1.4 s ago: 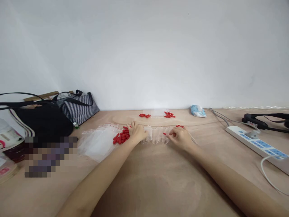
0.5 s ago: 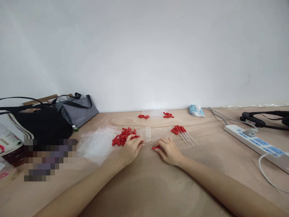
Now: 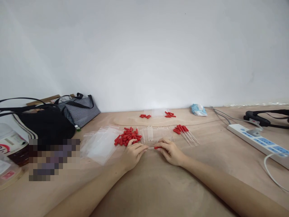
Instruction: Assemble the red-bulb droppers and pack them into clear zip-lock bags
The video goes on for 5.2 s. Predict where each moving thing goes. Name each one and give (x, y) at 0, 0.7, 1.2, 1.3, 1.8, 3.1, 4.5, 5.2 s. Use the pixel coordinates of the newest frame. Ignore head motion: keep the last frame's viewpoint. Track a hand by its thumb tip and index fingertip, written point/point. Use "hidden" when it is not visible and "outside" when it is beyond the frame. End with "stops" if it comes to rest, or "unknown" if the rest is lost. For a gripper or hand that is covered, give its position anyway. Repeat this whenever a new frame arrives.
red rubber bulb: (157, 148) (158, 151) (159, 153) (159, 153) (159, 153) (185, 126) (267, 185) (267, 185)
clear glass dropper tube: (150, 148) (151, 150) (152, 153) (152, 153) (152, 152) (193, 138) hidden (240, 170)
left hand: (145, 149)/(149, 149) (146, 151)/(152, 150) (148, 153)/(153, 153) (148, 153)/(154, 153) (148, 153)/(155, 151) (147, 151)/(149, 147) (145, 148)/(146, 147) (150, 131)/(145, 131)
right hand: (159, 149)/(153, 148) (158, 153)/(155, 153) (156, 155)/(156, 155) (156, 155)/(155, 155) (154, 154)/(156, 155) (183, 126)/(183, 122) (180, 126)/(179, 127) (165, 143)/(162, 143)

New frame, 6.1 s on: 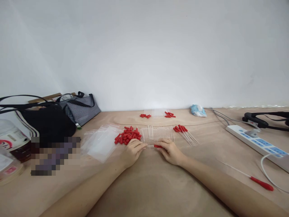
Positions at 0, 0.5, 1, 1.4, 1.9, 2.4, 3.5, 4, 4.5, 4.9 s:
red rubber bulb: (262, 184) (262, 184) (262, 184) (262, 184) (262, 184) (262, 184) hidden hidden (255, 180) (217, 152)
clear glass dropper tube: (238, 170) (238, 170) (238, 170) (238, 170) (238, 170) (238, 170) (238, 170) (238, 170) (238, 170) (208, 141)
red rubber bulb: (158, 146) (158, 148) (158, 150) (160, 152) (160, 153) (162, 146) (198, 116) (185, 128) stops
clear glass dropper tube: (150, 146) (151, 147) (152, 150) (152, 151) (152, 152) (151, 145) (197, 128) (192, 137) stops
clear glass dropper tube: hidden hidden hidden hidden hidden hidden hidden hidden (148, 132) (139, 135)
left hand: (144, 148)/(148, 146) (145, 149)/(150, 147) (145, 150)/(152, 149) (145, 150)/(152, 150) (148, 152)/(153, 152) (147, 150)/(148, 138) (145, 141)/(145, 138) (150, 129)/(145, 128) (150, 126)/(147, 128) (139, 136)/(141, 136)
right hand: (159, 149)/(153, 146) (157, 151)/(153, 149) (158, 152)/(155, 152) (157, 154)/(154, 154) (156, 155)/(154, 155) (162, 147)/(160, 146) (194, 118)/(197, 116) (185, 127)/(187, 127) (224, 165)/(221, 160) (202, 131)/(201, 132)

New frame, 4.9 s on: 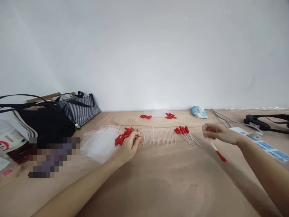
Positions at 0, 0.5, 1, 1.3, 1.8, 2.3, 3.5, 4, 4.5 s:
red rubber bulb: (221, 156) (196, 129) (188, 129) stops
clear glass dropper tube: (212, 145) (207, 125) (195, 137) stops
clear glass dropper tube: (140, 136) (146, 148) (147, 149) (146, 149) (147, 149) (151, 147) (154, 151) (154, 154) (153, 149)
red rubber bulb: hidden hidden hidden hidden (177, 128) (160, 145) (161, 152) (162, 154) (161, 147)
left hand: (140, 138)/(142, 137) (142, 150)/(145, 149) (142, 150)/(145, 150) (142, 150)/(146, 151) (142, 150)/(145, 151) (147, 148)/(149, 148) (145, 151)/(153, 151) (150, 153)/(155, 153) (151, 151)/(150, 151)
right hand: (204, 134)/(203, 135) (214, 122)/(212, 120) (199, 139)/(199, 139) (182, 134)/(181, 134) (177, 130)/(177, 131) (163, 147)/(157, 145) (159, 154)/(156, 156) (158, 156)/(155, 157) (159, 151)/(161, 145)

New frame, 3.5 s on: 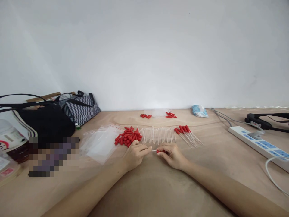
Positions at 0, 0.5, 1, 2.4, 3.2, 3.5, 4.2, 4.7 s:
red rubber bulb: hidden hidden hidden (177, 130) (169, 132) (161, 147) (160, 149) (160, 150)
clear glass dropper tube: hidden hidden hidden (153, 131) (152, 133) (149, 145) (152, 150) (153, 151)
left hand: (144, 150)/(153, 150) (150, 153)/(155, 152) (151, 151)/(150, 150) (153, 134)/(151, 134) (152, 134)/(151, 135) (145, 150)/(149, 149) (147, 151)/(150, 150) (147, 152)/(152, 151)
right hand: (158, 153)/(156, 156) (157, 155)/(155, 156) (158, 150)/(160, 145) (179, 129)/(178, 130) (171, 134)/(169, 131) (163, 150)/(158, 148) (159, 152)/(158, 153) (158, 152)/(156, 153)

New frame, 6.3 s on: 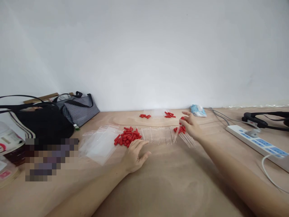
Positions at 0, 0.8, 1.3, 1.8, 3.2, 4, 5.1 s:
red rubber bulb: hidden hidden (138, 135) (147, 140) (147, 151) (146, 158) hidden
clear glass dropper tube: hidden hidden (173, 136) (169, 135) (155, 152) (154, 157) hidden
left hand: (148, 152)/(149, 143) (145, 150)/(145, 151) (141, 136)/(141, 136) (145, 142)/(148, 143) (149, 151)/(151, 152) (150, 158)/(150, 161) (145, 152)/(147, 152)
right hand: (179, 121)/(179, 115) (174, 133)/(177, 136) (174, 134)/(175, 137) (170, 136)/(170, 138) (160, 156)/(157, 156) (159, 157)/(156, 159) (181, 135)/(179, 134)

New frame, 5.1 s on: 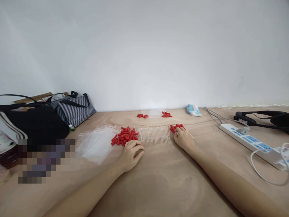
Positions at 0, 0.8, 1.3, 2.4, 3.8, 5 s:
red rubber bulb: hidden (136, 132) (141, 141) (143, 150) (146, 152) hidden
clear glass dropper tube: hidden (169, 134) (168, 133) (152, 151) (155, 153) hidden
left hand: (143, 151)/(145, 151) (137, 134)/(138, 135) (142, 142)/(142, 137) (146, 153)/(148, 152) (146, 155)/(148, 146) (133, 137)/(130, 136)
right hand: (177, 134)/(176, 133) (170, 131)/(171, 130) (168, 130)/(168, 132) (157, 155)/(155, 156) (158, 151)/(158, 154) (168, 131)/(170, 132)

